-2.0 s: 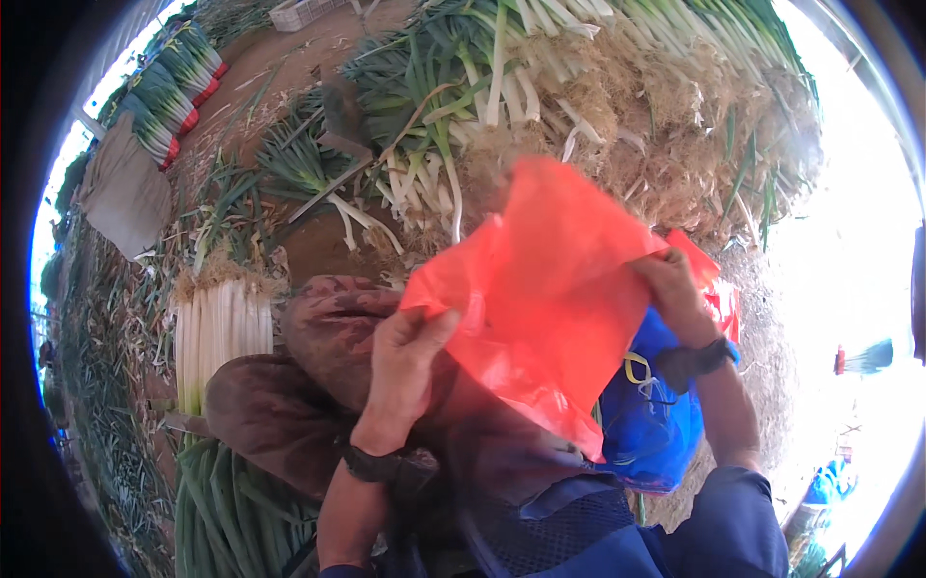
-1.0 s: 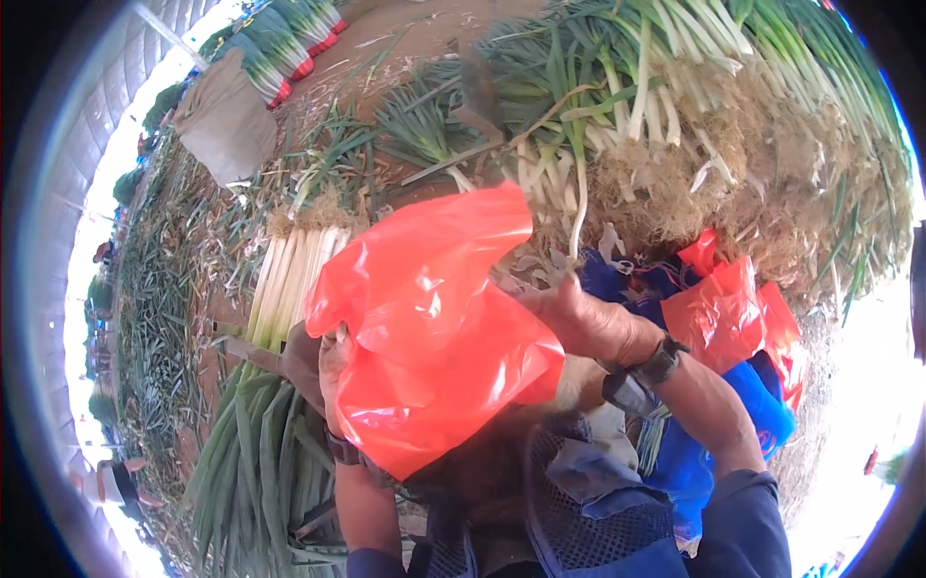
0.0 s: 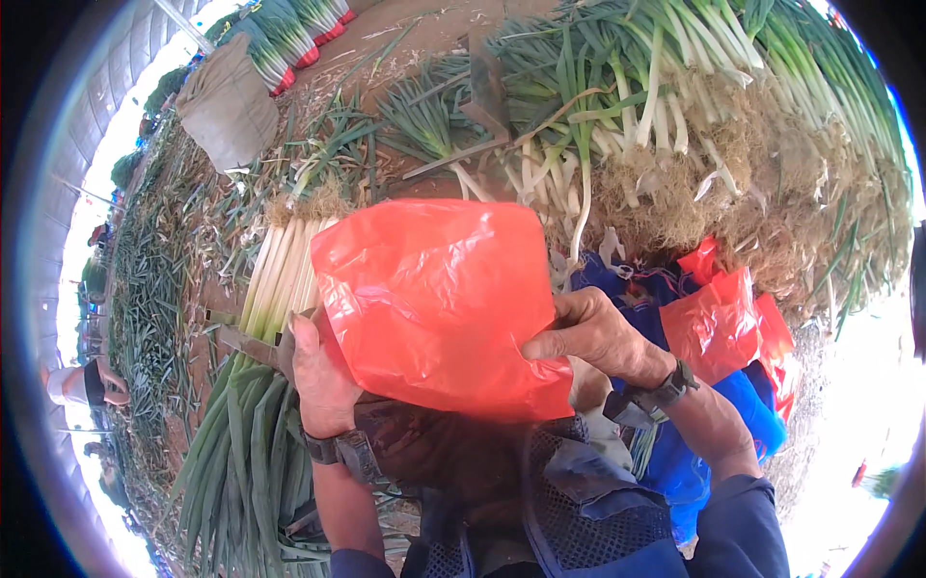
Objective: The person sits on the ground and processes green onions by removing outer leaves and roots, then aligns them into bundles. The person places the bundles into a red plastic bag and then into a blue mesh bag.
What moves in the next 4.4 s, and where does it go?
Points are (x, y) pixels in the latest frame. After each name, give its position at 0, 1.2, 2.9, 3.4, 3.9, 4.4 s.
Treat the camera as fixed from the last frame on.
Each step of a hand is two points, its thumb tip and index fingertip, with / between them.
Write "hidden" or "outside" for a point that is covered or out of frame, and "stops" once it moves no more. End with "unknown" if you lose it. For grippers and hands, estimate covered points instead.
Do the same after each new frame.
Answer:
red plastic bag: (441, 306) (554, 287) (401, 246) (361, 232) (361, 233) (295, 200)
left hand: (310, 317)/(342, 288) (431, 266)/(427, 249) (292, 262)/(283, 254) (290, 255)/(276, 254) (270, 282)/(259, 270) (217, 265)/(202, 241)
right hand: (526, 349)/(509, 326) (647, 257)/(658, 253) (498, 258)/(470, 229) (471, 197)/(490, 110) (482, 142)/(460, 110) (386, 78)/(373, 61)

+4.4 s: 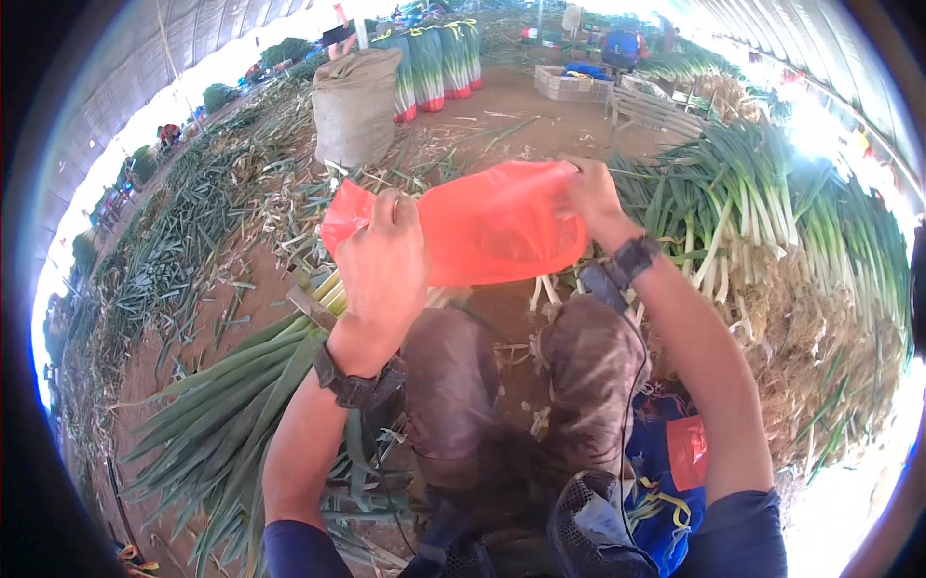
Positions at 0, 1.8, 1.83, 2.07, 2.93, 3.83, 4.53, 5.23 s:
red plastic bag: (477, 224) (404, 282) (404, 284) (412, 287) (405, 241) (401, 294) (505, 265) (505, 265)
left hand: (404, 229)/(402, 203) (361, 254)/(366, 262) (362, 254)/(367, 262) (370, 256)/(373, 264) (366, 245)/(365, 246) (334, 274)/(334, 274) (517, 237)/(516, 223) (598, 292)/(606, 282)
right hand: (566, 177)/(556, 157) (444, 296)/(430, 307) (445, 301)/(431, 313) (453, 315)/(443, 320) (453, 267)/(452, 272) (463, 302)/(456, 291) (682, 326)/(676, 288) (691, 508)/(715, 495)

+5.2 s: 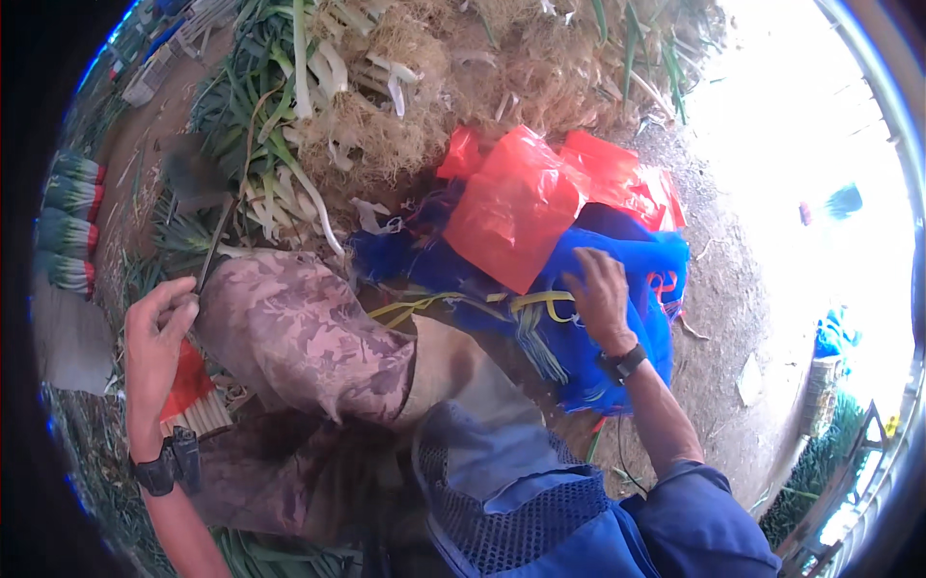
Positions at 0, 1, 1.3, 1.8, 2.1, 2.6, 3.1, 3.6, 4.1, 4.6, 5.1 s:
blue mesh bag with red trim: hidden (604, 182) (522, 202) (504, 198) (513, 170) (528, 120) (380, 188) (243, 241) (200, 311) (237, 307) (215, 297)
left hand: (188, 310)/(189, 284) (185, 340)/(181, 322) (185, 354)/(181, 338) (188, 358)/(180, 333) (201, 378)/(188, 349) (333, 354)/(325, 322) (329, 281)/(293, 235) (131, 294)/(123, 284) (106, 320)/(99, 309) (133, 311)/(103, 290) (118, 298)/(124, 297)
right hand: (568, 280)/(577, 247) (599, 159)/(607, 136) (500, 205)/(514, 202) (515, 182)/(516, 177) (552, 122)/(547, 120) (587, 8)/(561, 6) (407, 49)/(381, 51) (396, 110)/(390, 105) (373, 156)/(360, 128) (201, 260)/(212, 242) (273, 198)/(269, 173)

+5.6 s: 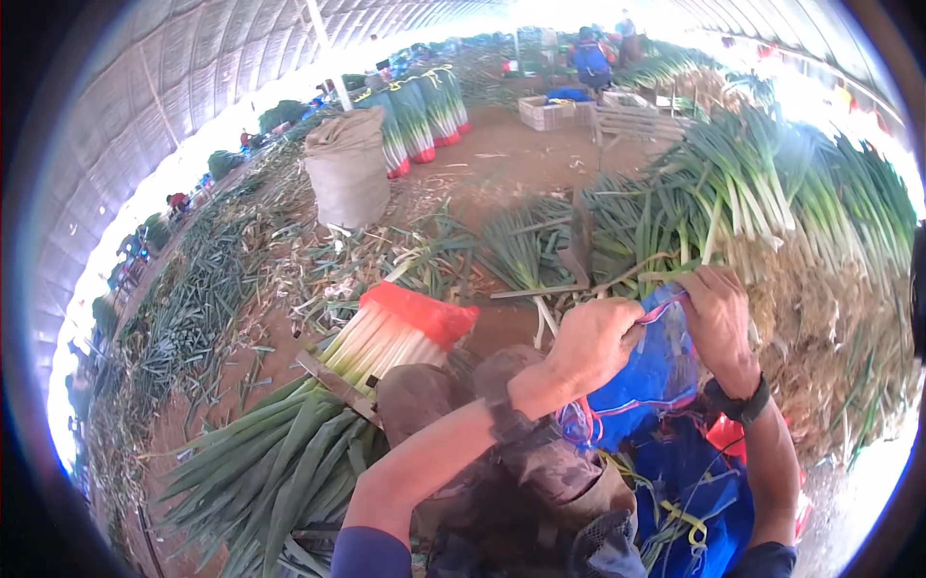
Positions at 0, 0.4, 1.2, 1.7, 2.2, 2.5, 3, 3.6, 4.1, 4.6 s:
blue mesh bag with red trim: (639, 373) (630, 321) (633, 312) (617, 293) (534, 297) (502, 276) (487, 330) (493, 380) (497, 382) (513, 382)
left hand: (641, 331)/(641, 319) (537, 287)/(540, 285) (478, 326)/(481, 291) (526, 314)/(512, 313) (389, 229)/(394, 225) (351, 235)/(355, 223) (331, 270)/(335, 251) (360, 291)/(365, 275) (363, 301)/(370, 284) (370, 311)/(374, 292)
right hand: (684, 294)/(676, 274) (729, 261)/(712, 242) (702, 195)/(681, 187) (643, 176)/(620, 174) (593, 279)/(589, 296) (607, 228)/(583, 255) (616, 292)/(594, 316) (614, 423)/(610, 413) (616, 416)/(618, 431) (643, 373)/(617, 387)

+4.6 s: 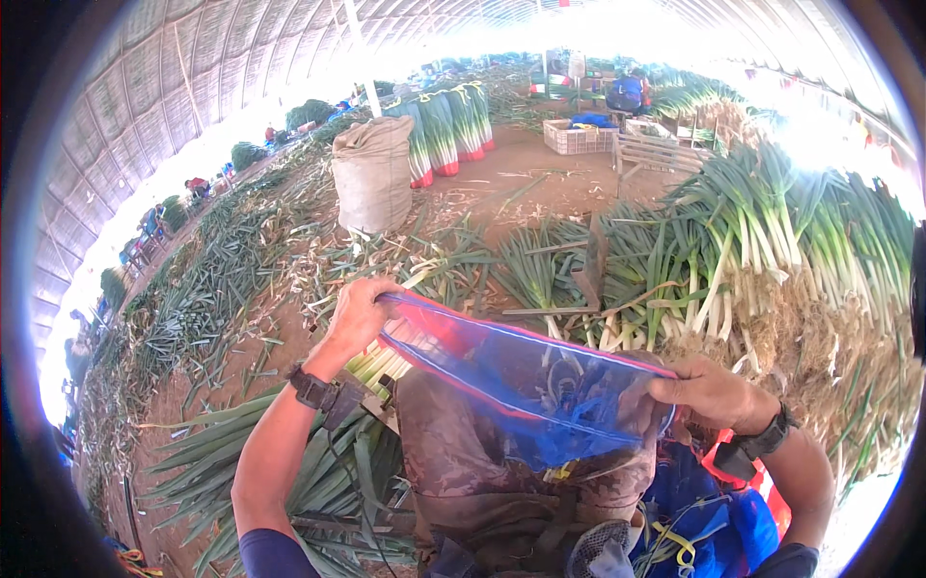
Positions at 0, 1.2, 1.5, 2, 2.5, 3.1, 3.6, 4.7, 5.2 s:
blue mesh bag with red trim: (528, 387) (532, 406) (532, 419) (535, 440) (502, 201) (459, 286) (458, 302) (427, 363) (413, 369)
left hand: (395, 311)/(400, 293) (400, 322)/(403, 301) (400, 335)/(412, 319) (431, 380)/(446, 393) (387, 137)/(387, 123) (391, 301)/(392, 307) (382, 311)/(382, 319) (353, 302)/(343, 312) (335, 341)/(331, 340)
right hand: (650, 384)/(625, 398) (653, 445)/(628, 454) (651, 474)/(622, 485) (642, 426)/(641, 445) (540, 121)/(534, 132) (464, 329)/(463, 337) (475, 350)/(470, 362) (466, 374)/(462, 372) (452, 408)/(451, 411)

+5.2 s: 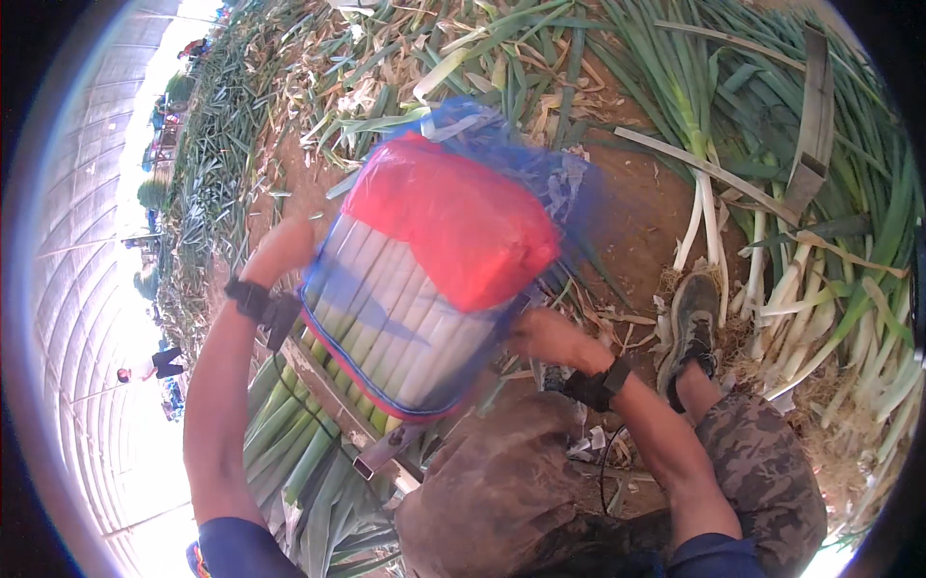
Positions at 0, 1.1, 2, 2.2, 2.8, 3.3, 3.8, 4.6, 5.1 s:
blue mesh bag with yellow drawstring: hidden hidden hidden hidden hidden (720, 559) (738, 572) hidden hidden
left hand: (310, 245)/(307, 241) (333, 208)/(328, 211) (340, 327)/(334, 310) (357, 460)/(356, 419) outside/(745, 572) (718, 575)/(734, 549) outside/(718, 555) outside outside
right hand: (510, 346)/(510, 340) (525, 301)/(522, 300) (492, 363)/(501, 349) (510, 500)/(495, 461) outside (716, 560)/(717, 562) outside unknown

